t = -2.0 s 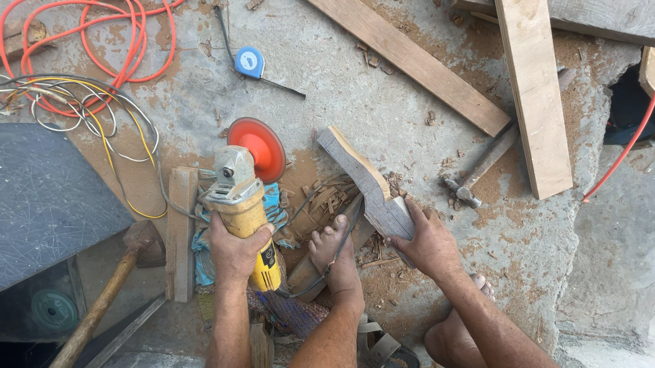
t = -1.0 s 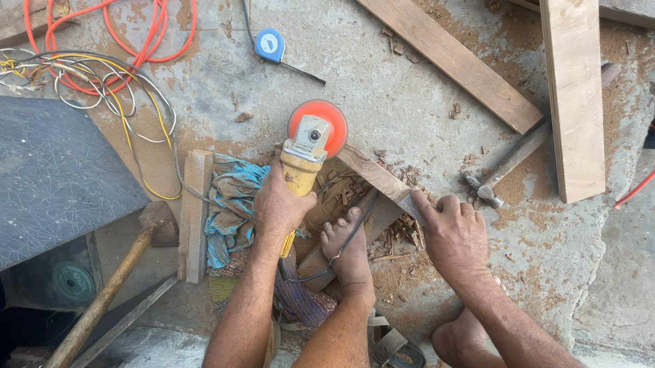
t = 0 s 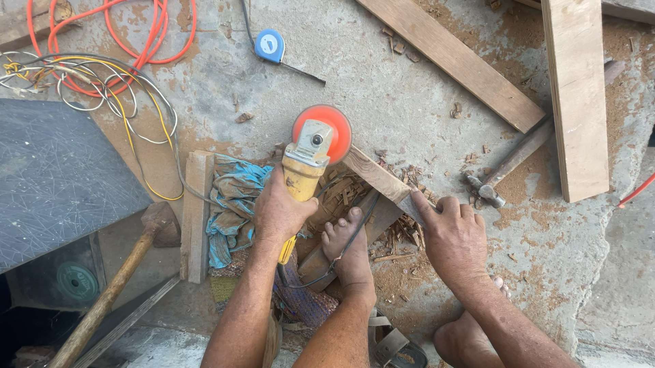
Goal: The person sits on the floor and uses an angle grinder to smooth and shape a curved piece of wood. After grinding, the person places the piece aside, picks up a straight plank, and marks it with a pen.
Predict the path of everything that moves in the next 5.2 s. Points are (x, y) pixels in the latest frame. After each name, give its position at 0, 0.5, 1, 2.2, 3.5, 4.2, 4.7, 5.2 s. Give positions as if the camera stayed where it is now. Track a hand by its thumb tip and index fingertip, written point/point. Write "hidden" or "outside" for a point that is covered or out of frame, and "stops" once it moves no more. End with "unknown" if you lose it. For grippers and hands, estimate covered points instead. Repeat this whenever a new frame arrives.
yellow angle grinder: (302, 176) (298, 177) (296, 179) (282, 168) (263, 201) stops
curved wooden piece: (389, 186) (387, 185) (387, 186) (390, 188) (386, 203) (394, 200) (392, 195) (410, 122)
left hand: (314, 202)/(281, 165) (311, 200)/(276, 160) (311, 201)/(278, 166) (299, 190)/(266, 159) (289, 219)/(259, 190) (290, 216)/(262, 190) (288, 218)/(261, 191) (285, 220)/(262, 190)
right hand: (426, 222)/(416, 193) (428, 222)/(416, 193) (425, 223)/(415, 194) (432, 226)/(418, 197) (404, 262)/(415, 210) (404, 263)/(431, 208) (413, 238)/(428, 212) (429, 168)/(438, 150)

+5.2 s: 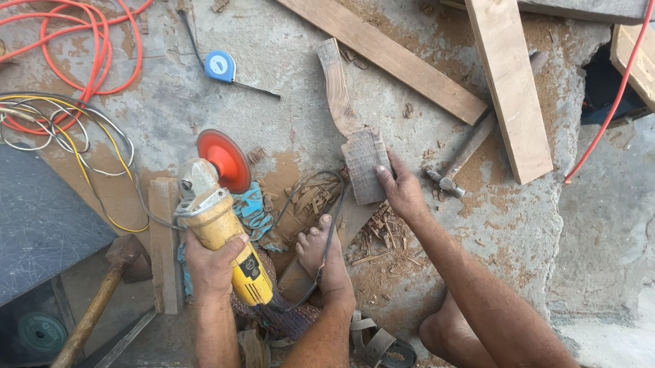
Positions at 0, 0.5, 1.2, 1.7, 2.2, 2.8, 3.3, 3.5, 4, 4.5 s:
yellow angle grinder: (219, 223) (215, 223) (207, 221) (213, 223) (241, 206) (194, 168) (200, 160) (201, 162) (205, 167) (207, 165)
left hand: (243, 237)/(216, 211) (213, 225)/(226, 201) (195, 230)/(218, 193) (202, 243)/(221, 200) (254, 229)/(258, 207) (207, 191)/(224, 181) (219, 184)/(221, 175) (231, 191)/(218, 179) (237, 194)/(214, 189) (240, 194)/(216, 190)
right hand: (378, 167)/(385, 149) (300, 272)/(288, 230) (288, 287)/(265, 255) (272, 295)/(259, 252) (264, 280)/(277, 217) (210, 239)/(237, 187) (213, 230)/(238, 181) (217, 232)/(237, 187) (244, 245)/(251, 208) (378, 170)/(379, 155)

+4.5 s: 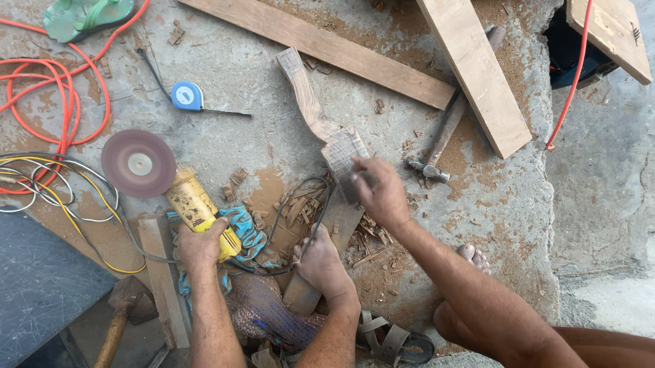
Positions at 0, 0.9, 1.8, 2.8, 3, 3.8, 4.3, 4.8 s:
curved wooden piece: (325, 129) (316, 132) (323, 133) (327, 132) (324, 133) (314, 140) (310, 140) (312, 132)
short wooden block: (164, 283) (164, 283) (164, 283) (164, 283) (164, 283) (164, 283) (164, 283) (172, 311)
left hand: (224, 223)/(200, 223) (230, 226)/(196, 221) (226, 237)/(189, 231) (314, 246)/(295, 225) (314, 245)/(297, 226) (312, 257)/(295, 240) (188, 302)/(147, 305) (193, 321)/(162, 326)
right hand: (355, 178)/(353, 163) (324, 153)/(333, 132) (337, 148)/(345, 129) (348, 147)/(345, 128) (346, 151)/(349, 124) (339, 178)/(344, 157) (337, 180)/(335, 158) (339, 173)/(337, 152)

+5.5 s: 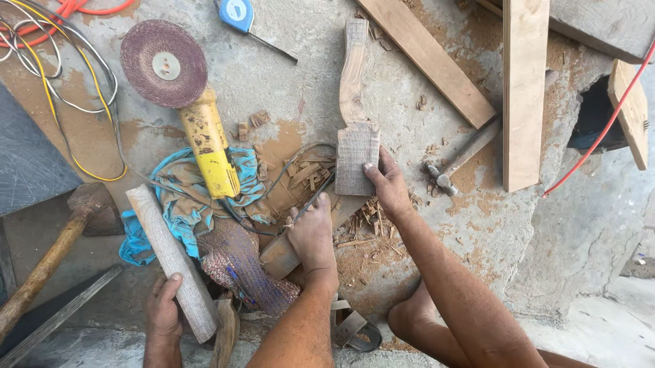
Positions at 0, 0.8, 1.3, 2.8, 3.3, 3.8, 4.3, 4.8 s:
curved wooden piece: (354, 112) (388, 107) (356, 150) stops
long straight brown plank: (425, 53) (425, 53) (425, 53) (353, 101) (363, 103) (356, 102) (341, 96) (353, 102)
short wooden block: (171, 262) (193, 234) (162, 258) (156, 270) stops
left hand: (176, 277)/(181, 271) (204, 253)/(177, 254) (178, 263)/(150, 259) (358, 190)/(346, 167) (357, 194)/(341, 164) (352, 192)/(334, 167) (352, 199)/(335, 171) (351, 198)/(337, 171)
right hand: (366, 168)/(372, 146) (395, 167)/(402, 144) (439, 129)/(456, 103) (354, 232)/(333, 228) (351, 225)/(340, 215) (347, 204)/(346, 201) (344, 215)/(347, 207) (345, 213)/(347, 206)

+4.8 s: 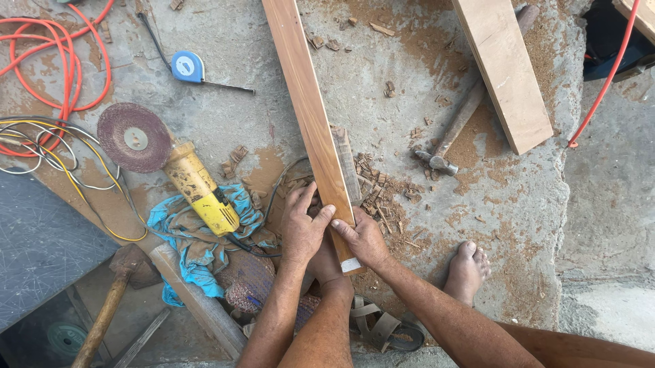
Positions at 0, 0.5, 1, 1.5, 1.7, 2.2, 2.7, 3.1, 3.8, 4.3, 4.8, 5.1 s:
long straight brown plank: (309, 114) (312, 113) (315, 113) (315, 115) (314, 116) (311, 122) (301, 133) (337, 124) stops
blue ballpoint pen: (218, 302) (218, 302) (218, 302) (218, 302) (218, 302) (218, 302) (218, 302) (175, 364) (213, 338) (318, 304) (339, 254) (334, 242)
left hand: (333, 208)/(315, 184) (334, 209)/(315, 184) (335, 208)/(316, 183) (335, 207)/(316, 183) (336, 207)/(316, 182) (337, 210)/(317, 185) (324, 231)/(300, 207) (237, 317)/(229, 307) (249, 317)/(245, 313) (339, 249)/(347, 246) (380, 220)/(388, 220) (375, 216)/(387, 216)
right hand: (335, 222)/(340, 212) (336, 223)/(342, 213) (337, 221)/(342, 213) (337, 220)/(342, 210) (338, 219)/(341, 208) (347, 219)/(349, 210) (356, 215)/(362, 204) (385, 213)/(391, 200) (367, 252)/(366, 239) (356, 268)/(354, 262) (386, 231)/(396, 225) (386, 225)/(390, 219)

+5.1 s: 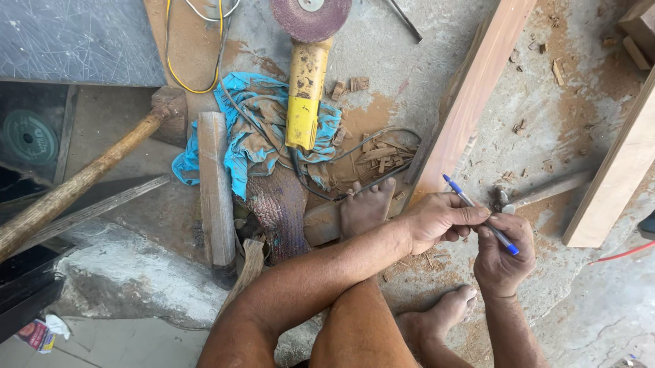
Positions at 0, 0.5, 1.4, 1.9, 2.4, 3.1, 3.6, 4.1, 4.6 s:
long straight brown plank: (473, 97) (473, 97) (473, 97) (473, 97) (473, 97) (473, 97) (473, 97) (473, 97) (469, 123)
blue ballpoint pen: (481, 214) (515, 205) (562, 159) (541, 159) (489, 227) (533, 166) (519, 222) (517, 192) (463, 245)
left hand: (482, 214)/(481, 219) (475, 221)/(472, 216) (469, 171)/(484, 134) (468, 168)/(480, 133) (470, 169)/(478, 133) (468, 169)/(478, 134) (467, 169)/(477, 133) (470, 168)/(480, 132) (459, 178)/(445, 138)
right hand: (481, 226)/(491, 224) (515, 209)/(523, 206) (530, 156)/(550, 151) (513, 160)/(531, 147) (472, 233)/(483, 220) (509, 164)/(522, 158) (497, 218)/(507, 212) (493, 189)/(502, 183) (463, 234)/(452, 229)

